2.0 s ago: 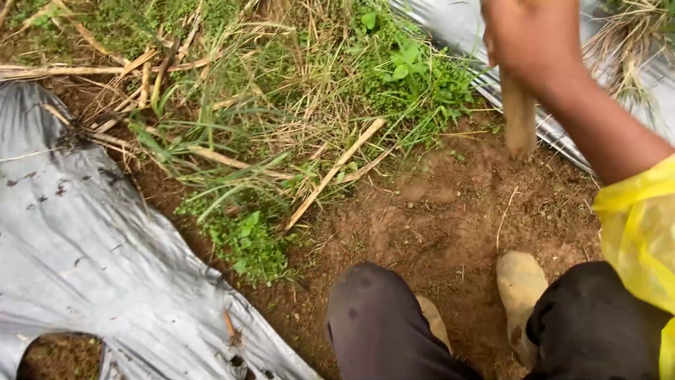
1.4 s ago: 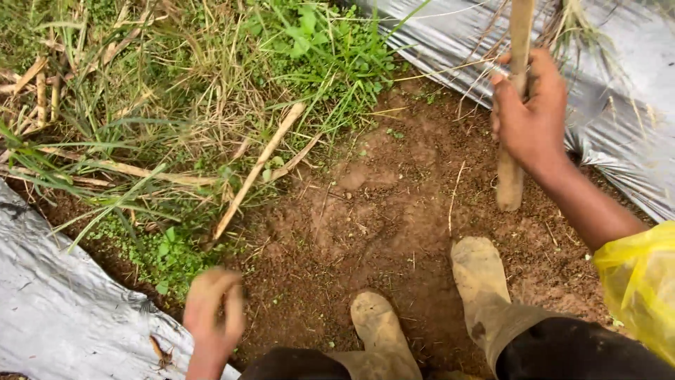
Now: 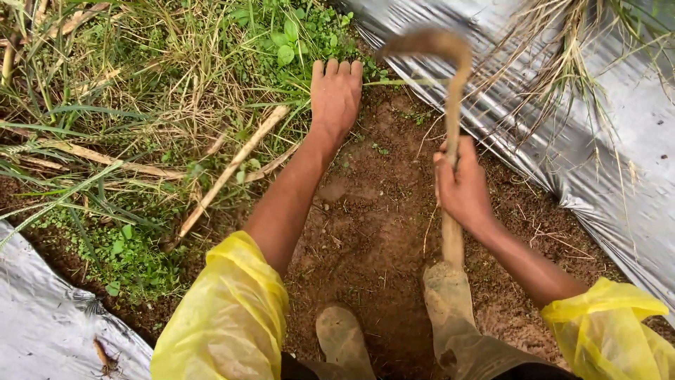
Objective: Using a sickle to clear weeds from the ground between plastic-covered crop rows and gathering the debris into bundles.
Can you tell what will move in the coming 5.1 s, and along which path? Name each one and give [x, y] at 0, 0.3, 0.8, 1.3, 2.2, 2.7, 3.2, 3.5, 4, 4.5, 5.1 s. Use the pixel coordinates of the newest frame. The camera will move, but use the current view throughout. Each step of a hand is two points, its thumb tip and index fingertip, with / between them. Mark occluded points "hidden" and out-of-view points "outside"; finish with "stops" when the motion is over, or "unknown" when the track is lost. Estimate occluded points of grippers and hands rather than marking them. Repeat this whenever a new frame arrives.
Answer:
sickle with wooden handle: [454, 121] [475, 102] [474, 109] [502, 118] [436, 150] [544, 73] [468, 94] [437, 129] [445, 134] [411, 146] [409, 175]
tuft of green grass: [327, 79] [322, 84] [318, 93] [338, 85] [315, 97] [305, 113] [311, 88] [317, 99] [317, 103] [316, 110] [309, 108]
left hand: [349, 87]/[352, 77] [348, 90]/[351, 79] [362, 96]/[348, 89] [371, 81]/[366, 79] [330, 105]/[350, 92] [356, 128]/[346, 101] [362, 86]/[335, 72] [351, 96]/[339, 95] [346, 103]/[338, 105] [343, 107]/[339, 109] [332, 109]/[333, 108]
right hand: [441, 157]/[442, 152] [449, 144]/[449, 142] [451, 151]/[453, 143] [477, 165]/[479, 160] [432, 175]/[431, 172] [526, 121]/[525, 116] [443, 137]/[444, 130] [421, 161]/[422, 152] [414, 175]/[416, 167] [394, 182]/[395, 172] [392, 207]/[391, 199]

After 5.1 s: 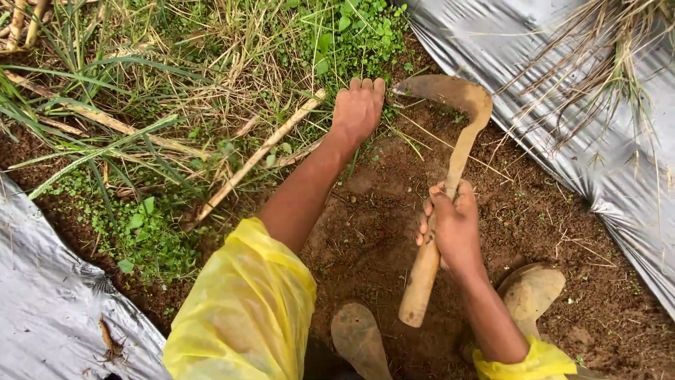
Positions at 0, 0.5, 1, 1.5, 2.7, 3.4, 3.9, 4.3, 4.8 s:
sickle with wooden handle: [458, 165] [482, 149] [455, 155] [437, 171] [495, 137] [474, 136] [457, 145] [447, 155] [463, 173]
tuft of green grass: [352, 95] [355, 98] [354, 97] [347, 92] [347, 97] [344, 108] [325, 124] [325, 123] [326, 130]
left hand: [370, 101]/[371, 100] [375, 111]/[369, 99] [366, 109]/[368, 101] [356, 104]/[365, 89] [369, 104]/[367, 98] [359, 116]/[364, 114] [343, 145]/[341, 134] [350, 131]/[345, 120] [351, 152]/[352, 122]
right hand: [437, 196]/[436, 189] [435, 181]/[440, 168] [422, 190]/[425, 181] [421, 203]/[420, 201] [452, 170]/[456, 168] [440, 168]/[445, 159] [425, 178]/[428, 168] [417, 187]/[418, 179] [428, 206]/[432, 196]

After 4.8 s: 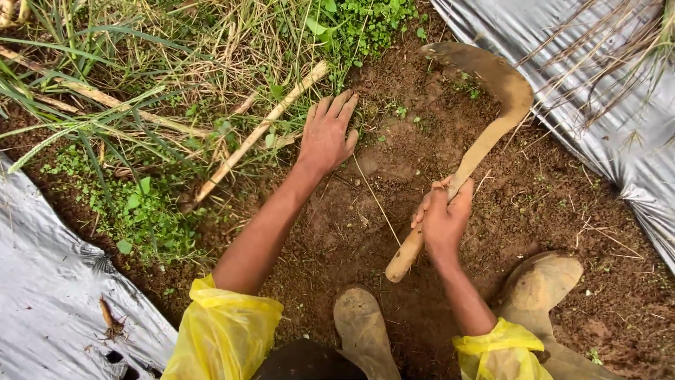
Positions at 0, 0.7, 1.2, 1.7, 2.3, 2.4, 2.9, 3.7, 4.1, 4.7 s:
sickle with wooden handle: [475, 155] [436, 180] [484, 149] [460, 130] [405, 186] [413, 184] [420, 176] [429, 191] [444, 183] [436, 195]
tuft of green grass: [327, 108] [325, 113] [319, 115] [317, 122] [311, 134] [307, 138] [310, 148] [306, 153] stops
left hand: [354, 132]/[355, 100] [348, 112]/[325, 90] [345, 108]/[339, 100] [345, 132]/[342, 115] [345, 145]/[352, 122] [346, 148]/[348, 131] [363, 157]/[360, 132] [359, 170]/[358, 146] [369, 160]/[368, 132] [370, 164]/[371, 146]
right hand: [435, 190]/[439, 180] [419, 209]/[419, 204] [447, 182]/[449, 174] [425, 167]/[428, 157] [400, 217]/[397, 211] [408, 211]/[405, 206] [406, 211]/[405, 202] [424, 222]/[421, 217] [431, 215]/[428, 208] [432, 228]/[428, 222]

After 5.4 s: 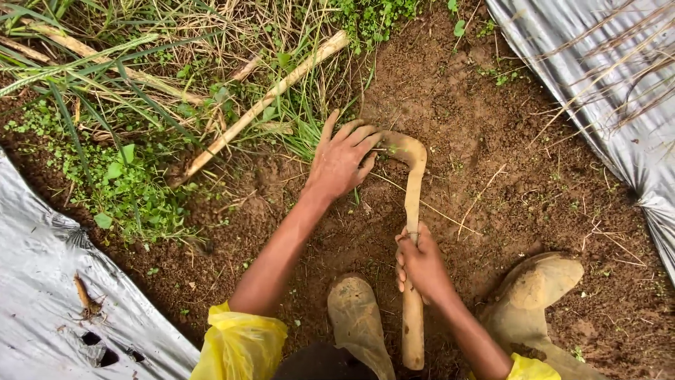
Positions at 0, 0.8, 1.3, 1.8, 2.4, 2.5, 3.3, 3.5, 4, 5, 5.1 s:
sickle with wooden handle: [412, 206] [471, 168] [465, 169] [455, 174] [427, 167] stops
pale dry stalk: [266, 100] [266, 100] [257, 106] [290, 106] [372, 134] [369, 129] [361, 124] [362, 126] [364, 122] [379, 136] [367, 141]
tuft of green grass: [313, 135] [295, 122] [276, 96] [308, 94] [386, 132] [383, 136] [371, 139] [371, 145] [362, 143] [360, 140] [340, 145]
left hand: [372, 156]/[378, 139] [335, 155]/[332, 137] [304, 102]/[287, 74] [325, 95]/[325, 72] [369, 130]/[362, 90] [359, 129]/[354, 111] [351, 136]/[358, 127] [349, 133]/[359, 123] [354, 117]/[368, 125] [349, 97]/[356, 118] [321, 71]/[325, 97]
right hand: [405, 240]/[401, 233] [464, 207]/[463, 192] [466, 209]/[465, 194] [466, 199]/[480, 183] [452, 114]/[445, 129] [454, 110]/[442, 112] [379, 135]/[374, 134] [381, 135]/[372, 134] [391, 120]/[381, 123] [403, 139]/[386, 148] [391, 148]/[380, 156]

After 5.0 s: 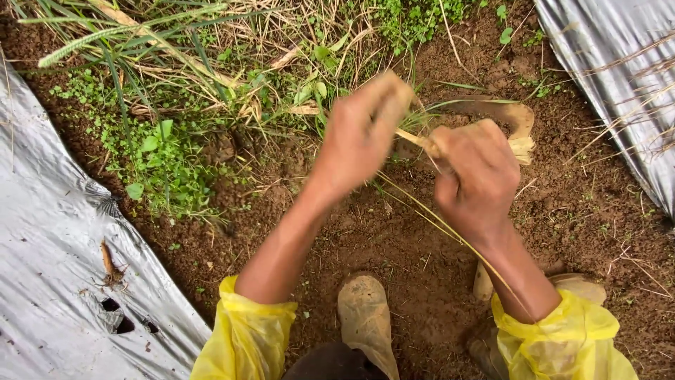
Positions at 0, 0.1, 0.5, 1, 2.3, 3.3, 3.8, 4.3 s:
sickle with wooden handle: [516, 158] [516, 158] [516, 158] [516, 158] hidden outside outside outside
pale dry stalk: [411, 137] [399, 141] [415, 95] [317, 144] stops
tuft of green grass: [399, 137] [380, 141] [362, 152] stops
left hand: [399, 92]/[402, 115] [374, 64]/[373, 91] [401, 92]/[402, 85] [317, 75]/[258, 51] [357, 183]/[359, 129] [546, 38]/outside outside outside
right hand: [445, 140]/[425, 148] [433, 148]/[419, 156] [443, 99]/[433, 79] [424, 126]/[423, 102] outside [621, 76]/[630, 64] [602, 82]/[610, 77] [575, 89]/[579, 89]

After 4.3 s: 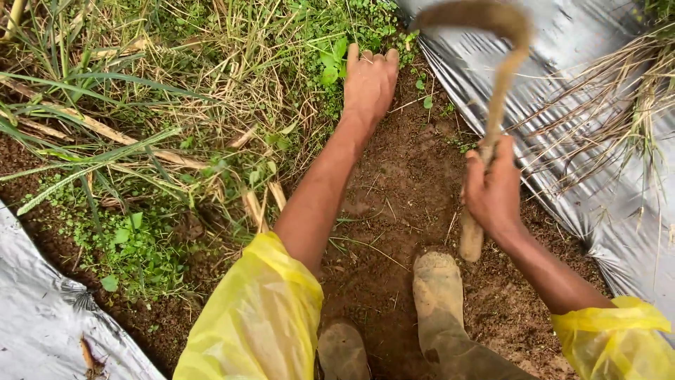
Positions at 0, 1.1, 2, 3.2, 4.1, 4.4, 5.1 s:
sickle with wooden handle: [496, 111] [513, 113] [514, 81] [462, 112] [464, 139] [453, 146] [439, 143]
left hand: [389, 59]/[386, 80] [409, 75]/[373, 52] [350, 90]/[366, 71] [358, 103]/[356, 93] [355, 115]/[352, 92] [347, 124]/[338, 112] [338, 122]/[327, 101]
right hand: [475, 152]/[478, 152] [490, 162]/[493, 156] [479, 130]/[481, 127] [441, 158]/[443, 148] [438, 178]/[440, 175] [436, 185]/[436, 181] [418, 182]/[419, 178]

